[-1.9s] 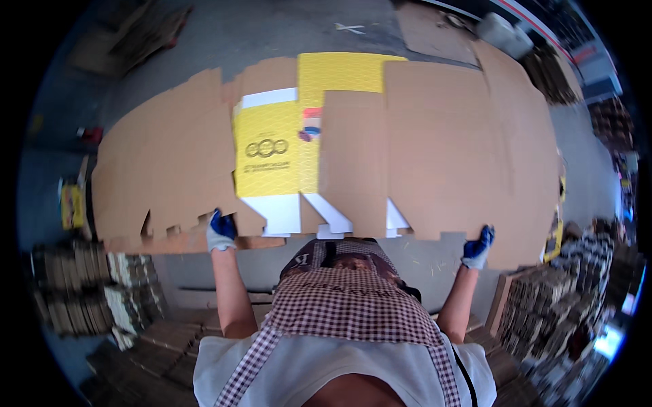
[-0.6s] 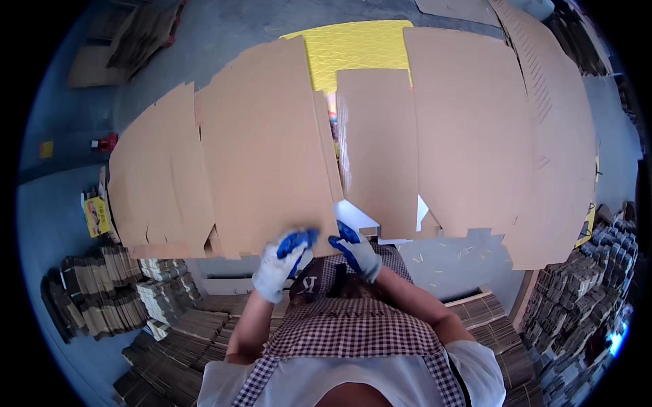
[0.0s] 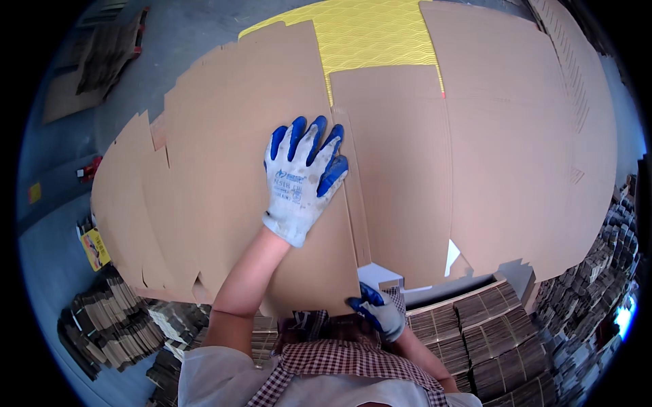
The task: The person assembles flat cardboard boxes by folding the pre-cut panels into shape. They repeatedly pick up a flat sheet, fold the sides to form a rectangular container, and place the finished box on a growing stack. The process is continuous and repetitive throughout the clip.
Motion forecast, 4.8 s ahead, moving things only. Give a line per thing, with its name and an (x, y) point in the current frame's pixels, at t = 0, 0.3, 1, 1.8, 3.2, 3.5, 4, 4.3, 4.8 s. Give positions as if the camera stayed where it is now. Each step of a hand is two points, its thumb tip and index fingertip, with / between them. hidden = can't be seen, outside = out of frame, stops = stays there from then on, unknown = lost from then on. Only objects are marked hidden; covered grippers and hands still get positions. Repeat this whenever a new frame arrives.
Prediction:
die-cut cardboard sheet with yellow printed face: (255, 163) (258, 154) (262, 150) (283, 183) (286, 211) (287, 209) (261, 183) (254, 190) (244, 216)
die-cut cardboard sheet with yellow printed face: (469, 153) (469, 153) (469, 153) (469, 153) (469, 153) (469, 153) (469, 153) (469, 153) (496, 156)
left hand: (339, 165)/(339, 132) (337, 164)/(339, 129) (341, 162)/(344, 128) (349, 164)/(346, 128) (354, 167)/(339, 120) (355, 168)/(340, 123) (360, 278)/(366, 249) (357, 278)/(365, 253) (355, 273)/(355, 247)
right hand: (352, 304)/(347, 283) (354, 307)/(346, 287) (351, 300)/(346, 282) (349, 307)/(357, 275) (344, 303)/(350, 279) (345, 301)/(354, 278) (346, 297)/(351, 278) (479, 276)/(492, 266) (533, 262)/(532, 250)

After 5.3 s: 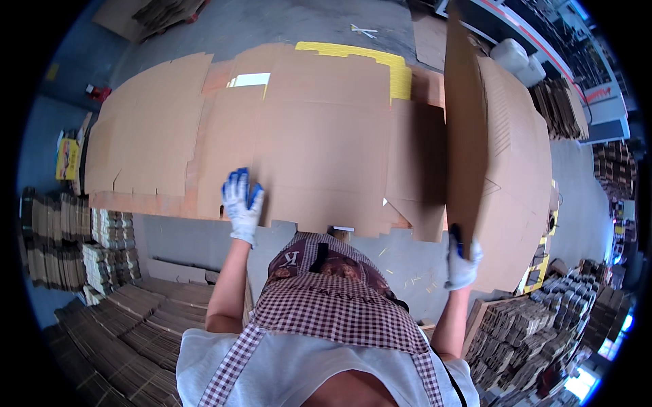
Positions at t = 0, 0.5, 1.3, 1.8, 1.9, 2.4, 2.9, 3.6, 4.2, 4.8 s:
die-cut cardboard sheet with yellow printed face: (290, 142) (256, 151) (271, 147) (289, 153) (287, 154) (287, 155) (290, 141) stops
die-cut cardboard sheet with yellow printed face: (464, 142) (380, 140) (376, 149) (378, 162) (377, 163) (378, 163) (374, 154) stops
left hand: (257, 190)/(242, 172) (208, 197)/(201, 198) (291, 251)/(276, 197) (308, 232)/(308, 203) (308, 232)/(309, 202) (308, 232)/(308, 202) (312, 153)/(310, 136) (317, 121)/(318, 107) stops
right hand: (454, 233)/(461, 215) (372, 174)/(383, 152) (354, 152)/(367, 129) (351, 151)/(364, 130) unknown

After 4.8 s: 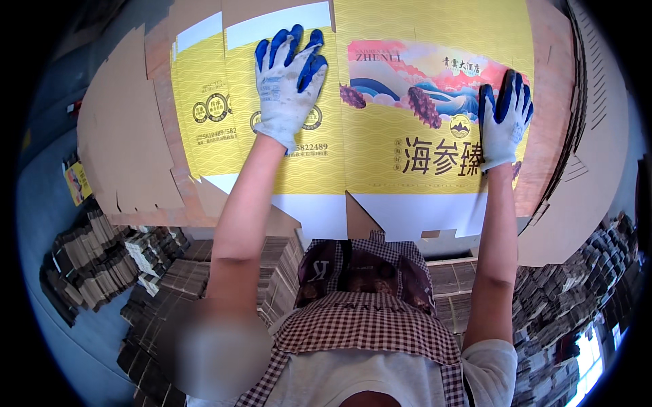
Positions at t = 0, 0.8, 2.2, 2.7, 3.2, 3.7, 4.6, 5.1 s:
die-cut cardboard sheet with yellow printed face: (283, 112) (286, 122) (227, 121) (200, 108) (149, 255) (211, 241) (200, 108) (183, 134)
die-cut cardboard sheet with yellow printed face: (433, 107) (441, 116) (386, 92) (351, 80) (84, 180) (119, 301) (377, 67) (383, 91)
left hand: (321, 65)/(317, 42) (319, 61)/(318, 41) (218, 106)/(194, 108) (201, 107)/(190, 107) (106, 179)/(120, 149) (110, 228)/(115, 203) (182, 107)/(181, 102) (148, 135)/(162, 124)
right hand: (481, 90)/(508, 70) (340, 133)/(332, 100) (480, 144)/(510, 141) (469, 143)/(477, 136) (375, 355)/(403, 342) (375, 383)/(365, 398) (480, 128)/(493, 108) (452, 159)/(489, 116)

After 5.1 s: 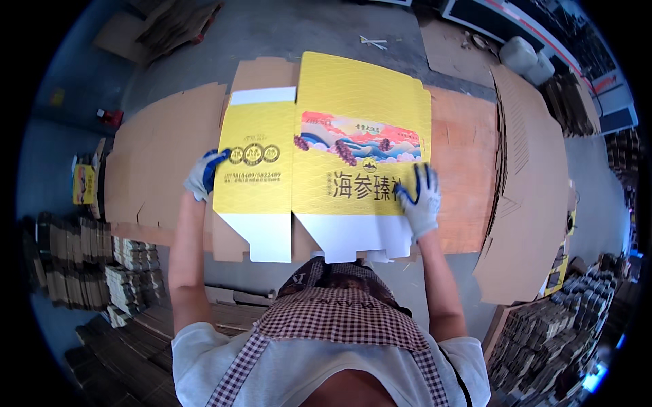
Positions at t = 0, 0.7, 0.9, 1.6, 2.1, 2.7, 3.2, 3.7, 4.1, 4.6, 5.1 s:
die-cut cardboard sheet with yellow printed face: (257, 158) (533, 108) (535, 153) (385, 165) (382, 165) (384, 165) (379, 167) (443, 181) (316, 130) (270, 159) (277, 154)
die-cut cardboard sheet with yellow printed face: (359, 158) (436, 144) (420, 148) (304, 162) (302, 165) (299, 167) (305, 142) (555, 152) (452, 144) (365, 161) (363, 160)
left hand: (226, 153)/(234, 153) (308, 46)/(361, 60) (341, 118)/(358, 128) (279, 154)/(273, 145) (287, 165)/(269, 150) (283, 163)/(264, 149) (260, 128)/(274, 113) (334, 163)/(347, 171) (281, 173)/(282, 156) (243, 197)/(239, 188) (258, 181)/(234, 175)
right hand: (396, 195)/(414, 170) (527, 219)/(531, 208) (542, 240)/(548, 224) (377, 260)/(372, 260) (346, 199)/(343, 177) (339, 201)/(340, 179) (338, 256)/(343, 218) (578, 280)/(583, 262) (453, 254)/(451, 237) (426, 223)/(438, 218) (413, 213)/(431, 207)

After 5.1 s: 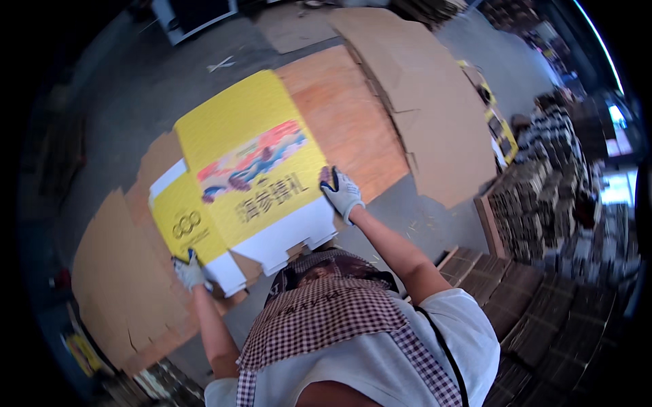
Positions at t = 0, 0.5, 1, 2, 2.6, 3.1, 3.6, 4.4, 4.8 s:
die-cut cardboard sheet with yellow printed face: (255, 173) (251, 169) (206, 134) stops
die-cut cardboard sheet with yellow printed face: (428, 107) (429, 109) (433, 123) (323, 127) (310, 140) (309, 145) (313, 146) (319, 143) (314, 142)
die-cut cardboard sheet with yellow printed face: (122, 280) (122, 280) (122, 280) (122, 280) (129, 292) (146, 268) (170, 243) (193, 229) (192, 225)
left hand: (190, 251)/(171, 259) (207, 238)/(188, 237) (225, 231)/(214, 227) (184, 295)/(170, 311) (186, 310)/(173, 318) (194, 310)/(193, 300) (220, 288)/(222, 279) (263, 286)/(262, 286) (263, 279)/(265, 271)
right hand: (323, 186)/(337, 169) (445, 197)/(442, 206) (465, 207)/(463, 205) (407, 113)/(412, 100) (294, 210)/(291, 184) (385, 175)/(401, 174) (404, 175)/(405, 171) (303, 227)/(303, 197) (267, 260)/(259, 243)

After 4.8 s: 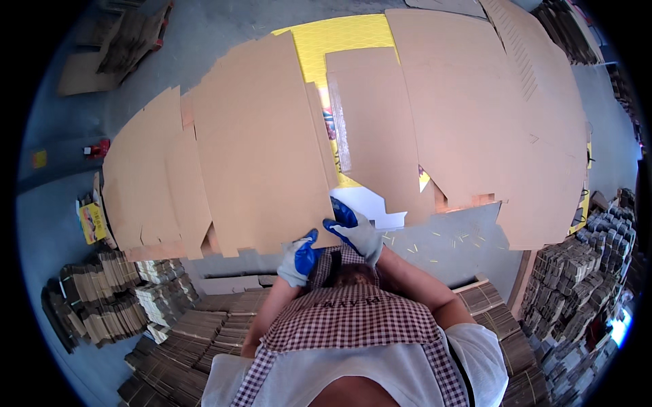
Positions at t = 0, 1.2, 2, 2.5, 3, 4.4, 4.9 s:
die-cut cardboard sheet with yellow printed face: (433, 117) (433, 117) (433, 117) (433, 117) (433, 117) (433, 117) (451, 115)
die-cut cardboard sheet with yellow printed face: (260, 148) (283, 98) (282, 101) (291, 125) (282, 137) (279, 120) (272, 135)
left hand: (313, 235)/(318, 227) (336, 112)/(334, 85) (339, 114)/(338, 89) (345, 113)/(341, 89) (344, 112)/(339, 87) (347, 184)/(352, 164) (354, 183)/(354, 157)
right hand: (328, 225)/(327, 201) (340, 222)/(340, 211) (340, 224)/(344, 213) (339, 231)/(351, 208) (338, 236)/(347, 220) (472, 209)/(481, 204) (512, 190)/(504, 174)

